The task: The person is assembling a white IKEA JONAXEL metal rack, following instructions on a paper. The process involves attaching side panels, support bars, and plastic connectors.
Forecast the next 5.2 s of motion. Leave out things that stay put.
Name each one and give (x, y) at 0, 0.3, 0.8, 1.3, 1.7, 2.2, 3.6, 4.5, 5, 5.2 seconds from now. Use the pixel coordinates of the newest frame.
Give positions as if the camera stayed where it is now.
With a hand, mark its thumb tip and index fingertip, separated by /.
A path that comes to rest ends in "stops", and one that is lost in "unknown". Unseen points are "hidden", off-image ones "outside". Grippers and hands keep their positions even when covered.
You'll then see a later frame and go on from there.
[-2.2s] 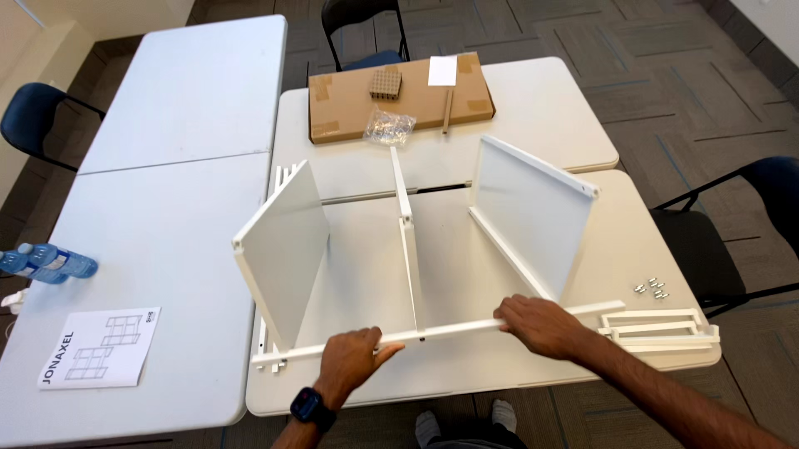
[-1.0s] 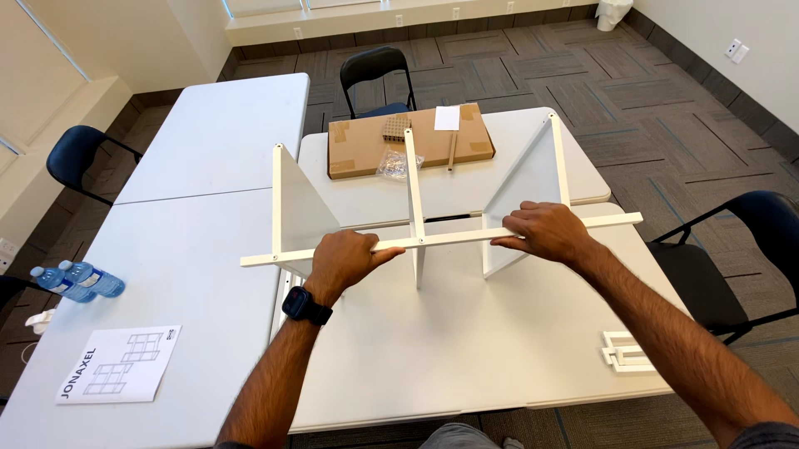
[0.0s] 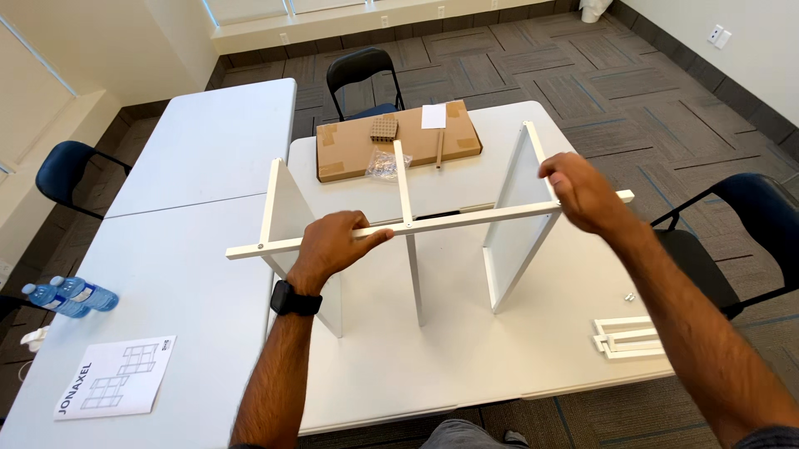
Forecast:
small silver Allen key: hidden hidden (587, 193) (580, 196) hidden hidden (544, 192) (537, 186) stops
left hand: (392, 232)/(364, 236) (461, 212)/(449, 204) (551, 219)/(521, 216) (547, 217)/(513, 219) (540, 217)/(507, 220) (539, 216)/(507, 221) stops
right hand: (551, 173)/(537, 173) (585, 177)/(584, 170) (563, 198)/(570, 196) (555, 197)/(561, 197) (546, 197)/(552, 198) (551, 203)/(554, 204) (543, 181)/(539, 168) (528, 233)/(536, 228) stops

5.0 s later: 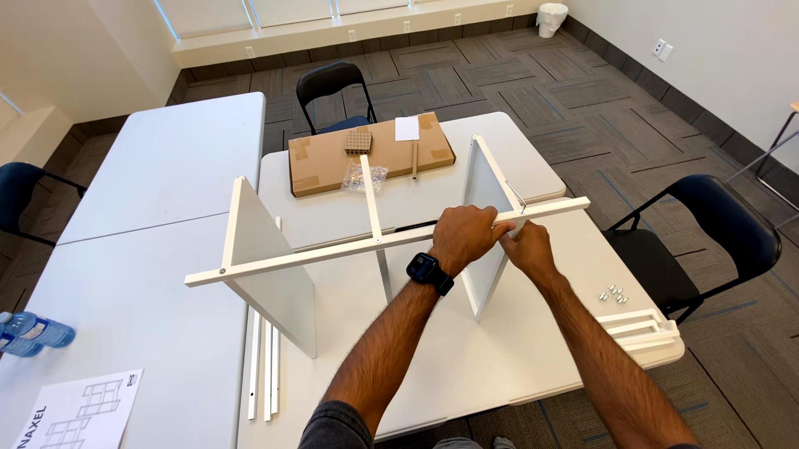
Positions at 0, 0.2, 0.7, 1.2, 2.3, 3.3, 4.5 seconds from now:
white rack frame with three shelves: (380, 248) (379, 248) (379, 247) (381, 248) (379, 247) (370, 260) (365, 262)
small silver Allen key: (516, 196) (516, 196) (516, 196) (520, 197) (518, 202) (373, 229) (367, 230)
left hand: (515, 226)/(485, 230) (515, 226)/(485, 230) (512, 222)/(481, 232) (517, 224)/(486, 228) (513, 221)/(482, 226) (380, 251)/(359, 244) (364, 232)/(364, 233)
right hand: (507, 237)/(512, 237) (506, 237)/(513, 239) (556, 196)/(534, 177) (523, 208)/(511, 194) (510, 195)/(510, 190) (374, 227)/(373, 219) (363, 229)/(364, 224)

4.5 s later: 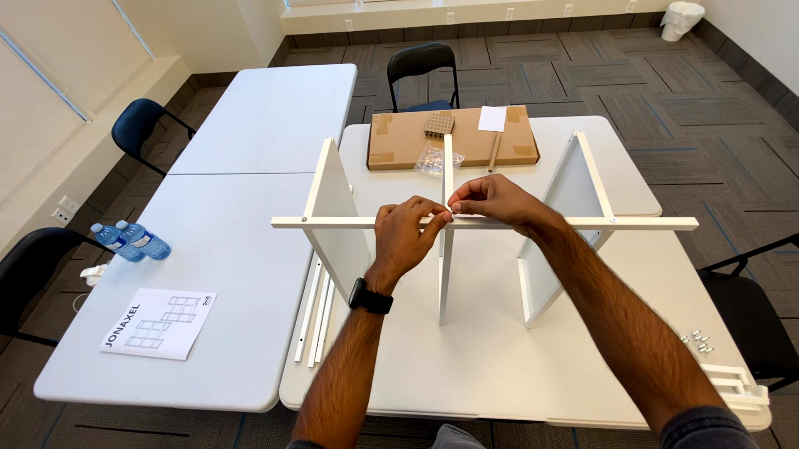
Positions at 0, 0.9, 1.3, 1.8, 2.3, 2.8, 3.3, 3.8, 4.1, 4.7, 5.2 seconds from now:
small silver Allen key: (451, 211) (454, 216) (453, 213) (456, 188) (386, 205) (300, 216) (299, 217) (301, 216) (302, 216) hidden hidden
left hand: (449, 212)/(447, 213) (457, 229)/(449, 218) (458, 230)/(450, 217) (451, 233)/(450, 214) (318, 234)/(295, 213) (311, 230)/(298, 215) stops
right hand: (447, 209)/(447, 205) (452, 208)/(461, 204) (456, 207)/(456, 204) (466, 184)/(460, 183) (399, 203)/(382, 201) (304, 219)/(300, 216) (305, 219)/(302, 216) (305, 217)/(303, 218) (310, 216)/(307, 218) (304, 218)/(315, 219) (306, 220)/(304, 218)

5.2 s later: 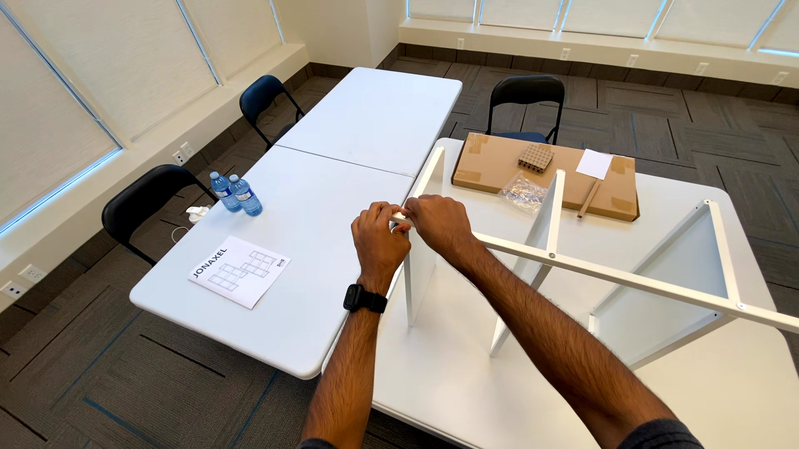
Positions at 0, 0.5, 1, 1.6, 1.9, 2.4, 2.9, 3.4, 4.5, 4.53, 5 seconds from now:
long white bar with holes: (390, 279) (390, 279) (390, 279) (371, 259) (375, 257) (371, 260) (356, 277) (279, 259) (781, 258) (789, 259) (794, 208)
small silver Allen key: hidden hidden (421, 288) (422, 348) (423, 354) (424, 354) (411, 344) hidden hidden hidden hidden
left hand: (411, 222)/(401, 212) (414, 222)/(403, 212) (363, 314)/(351, 297) (350, 350)/(341, 343) (354, 342)/(352, 338) (356, 336)/(349, 348) (362, 347)/(364, 365) (294, 398)/(308, 411) (530, 199)/(497, 196) (534, 192)/(505, 191) (544, 171)/(546, 171)
right hand: (412, 213)/(409, 211) (409, 200)/(410, 200) (426, 285)/(421, 289) (425, 343)/(420, 351) (426, 351)/(422, 360) (427, 350)/(423, 360) (417, 339)/(410, 348) (384, 287)/(362, 293) outside outside (736, 216)/(757, 207)

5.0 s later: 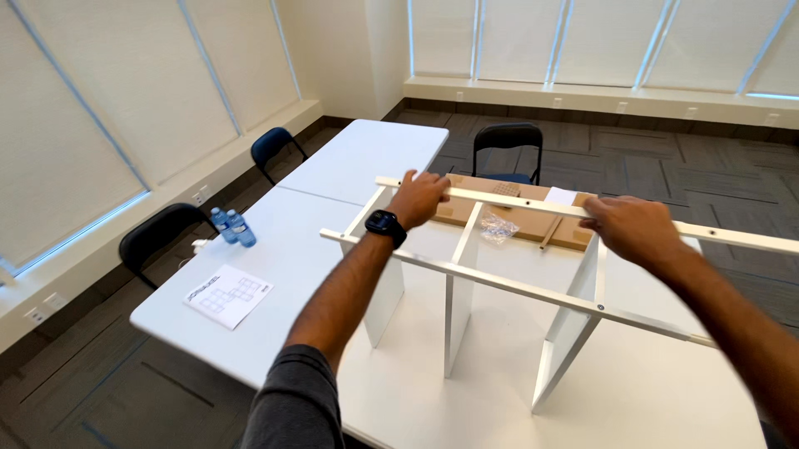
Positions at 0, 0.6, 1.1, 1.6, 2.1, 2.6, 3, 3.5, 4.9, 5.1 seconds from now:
long white bar with holes: (587, 213) (540, 187) (519, 189) (511, 193) (502, 193) (502, 194) (503, 196) (503, 198) stops
left hand: (442, 195)/(445, 195) (459, 194)/(462, 183) (453, 189)/(452, 183) (451, 194)/(452, 189) (474, 194)/(479, 189) (470, 195)/(480, 189) (466, 192)/(478, 188) (469, 194)/(480, 190) (620, 375)/(632, 386) (655, 433)/(661, 448)
right hand: (581, 226)/(598, 219) (551, 198)/(554, 190) (531, 197)/(534, 192) (524, 201)/(528, 195) (516, 203)/(521, 197) (518, 201)/(522, 193) (623, 201)/(638, 218) (605, 205)/(611, 209) (795, 350)/(775, 349) outside/(782, 432)

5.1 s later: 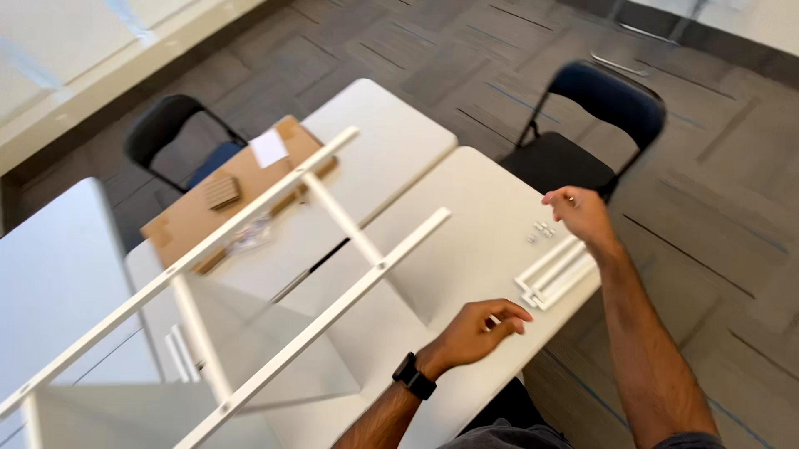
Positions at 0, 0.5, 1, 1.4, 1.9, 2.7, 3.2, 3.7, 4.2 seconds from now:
small silver Allen key: (571, 200) hidden hidden hidden (581, 220) (364, 300) (356, 287) (347, 277) hidden
small silver screw: hidden (535, 238) (536, 241) (534, 237) (531, 226) (294, 320) (297, 312) (281, 294) hidden
left hand: (520, 319)/(530, 322) (522, 279)/(529, 273) (510, 279)/(516, 276) (509, 278)/(516, 273) (538, 254)/(527, 249) (274, 356)/(284, 313) (261, 343)/(281, 313) (239, 333)/(255, 304) (99, 259)/(122, 243)
right hand: (555, 200)/(543, 203) (541, 247)/(538, 240) (543, 251)/(534, 249) (532, 245)/(527, 244) (537, 229)/(537, 225) (312, 322)/(310, 308) (311, 308)/(314, 296) (293, 288)/(297, 269) (278, 173)/(267, 163)

